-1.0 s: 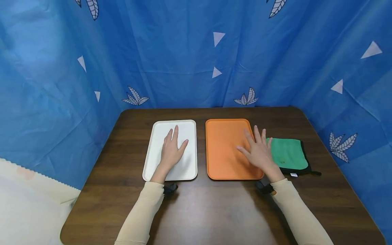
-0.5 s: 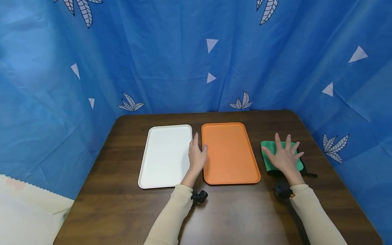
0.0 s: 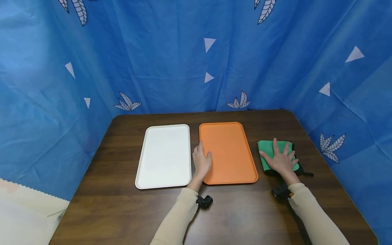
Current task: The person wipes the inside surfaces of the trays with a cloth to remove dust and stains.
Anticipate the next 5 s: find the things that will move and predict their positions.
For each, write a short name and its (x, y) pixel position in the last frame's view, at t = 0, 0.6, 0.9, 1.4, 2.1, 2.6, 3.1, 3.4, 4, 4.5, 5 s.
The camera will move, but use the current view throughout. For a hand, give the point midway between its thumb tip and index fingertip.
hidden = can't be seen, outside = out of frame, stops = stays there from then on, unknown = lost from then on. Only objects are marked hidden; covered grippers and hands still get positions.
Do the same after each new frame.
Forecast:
green cloth with black trim: (278, 157) (275, 156) (274, 156) (274, 156) (274, 155) (276, 144) (263, 129) (251, 127) (243, 125) (233, 126) (218, 128)
right hand: (270, 146) (269, 146) (269, 146) (269, 147) (270, 148) (275, 136) (260, 118) (248, 115) (240, 113) (228, 114) (211, 118)

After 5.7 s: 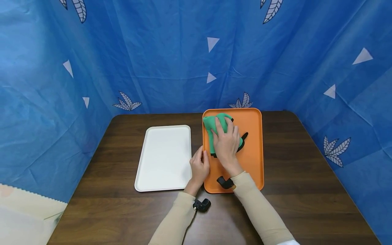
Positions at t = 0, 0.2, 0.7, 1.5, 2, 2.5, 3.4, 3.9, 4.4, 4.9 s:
green cloth with black trim: (222, 133) (223, 133) (235, 133) (246, 133) (241, 134) (229, 136) (218, 139) (223, 139) (236, 138) (243, 138)
right hand: (214, 123) (215, 122) (228, 121) (242, 120) (237, 121) (222, 123) (208, 128) (215, 127) (229, 126) (238, 125)

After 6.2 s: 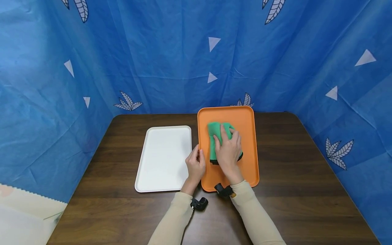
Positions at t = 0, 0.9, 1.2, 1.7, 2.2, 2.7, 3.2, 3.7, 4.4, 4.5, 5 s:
green cloth with black trim: (224, 142) (216, 145) (221, 143) (237, 141) (244, 141) (241, 141) (229, 145) (218, 148) (221, 149) (224, 148) (240, 147)
right hand: (218, 129) (209, 132) (214, 131) (231, 128) (241, 128) (239, 128) (224, 132) (211, 136) (214, 137) (217, 136) (237, 134)

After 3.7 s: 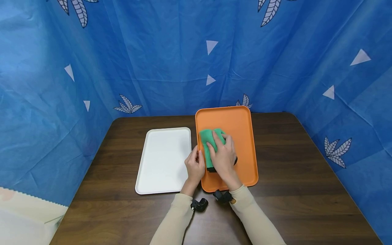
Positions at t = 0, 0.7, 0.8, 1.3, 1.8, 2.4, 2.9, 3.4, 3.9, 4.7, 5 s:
green cloth with black trim: (217, 149) (220, 150) (223, 148) (239, 147) (243, 147) (231, 151) (218, 156) (216, 157) (225, 156) (243, 153) (241, 154)
right hand: (210, 137) (213, 137) (216, 137) (235, 135) (240, 135) (225, 139) (210, 144) (206, 146) (216, 145) (239, 141) (238, 142)

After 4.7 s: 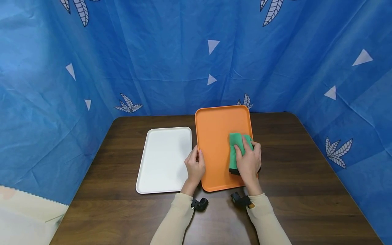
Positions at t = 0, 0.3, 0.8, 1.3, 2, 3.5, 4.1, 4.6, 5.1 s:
green cloth with black trim: (244, 153) (242, 154) (233, 157) (220, 160) (219, 162) (243, 159) (232, 163) (221, 169) (221, 171)
right hand: (240, 141) (239, 141) (227, 145) (212, 148) (209, 151) (240, 147) (226, 152) (212, 158) (210, 160)

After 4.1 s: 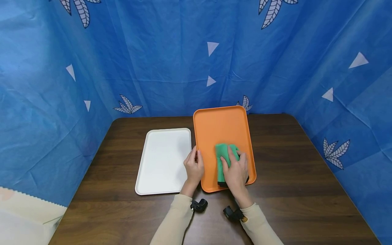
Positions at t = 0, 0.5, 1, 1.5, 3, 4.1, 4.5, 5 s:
green cloth with black trim: (231, 164) (220, 170) (220, 172) (225, 170) (240, 169) (221, 177) (223, 178) (235, 175)
right hand: (225, 153) (212, 159) (210, 161) (215, 159) (235, 158) (209, 168) (212, 168) (226, 165)

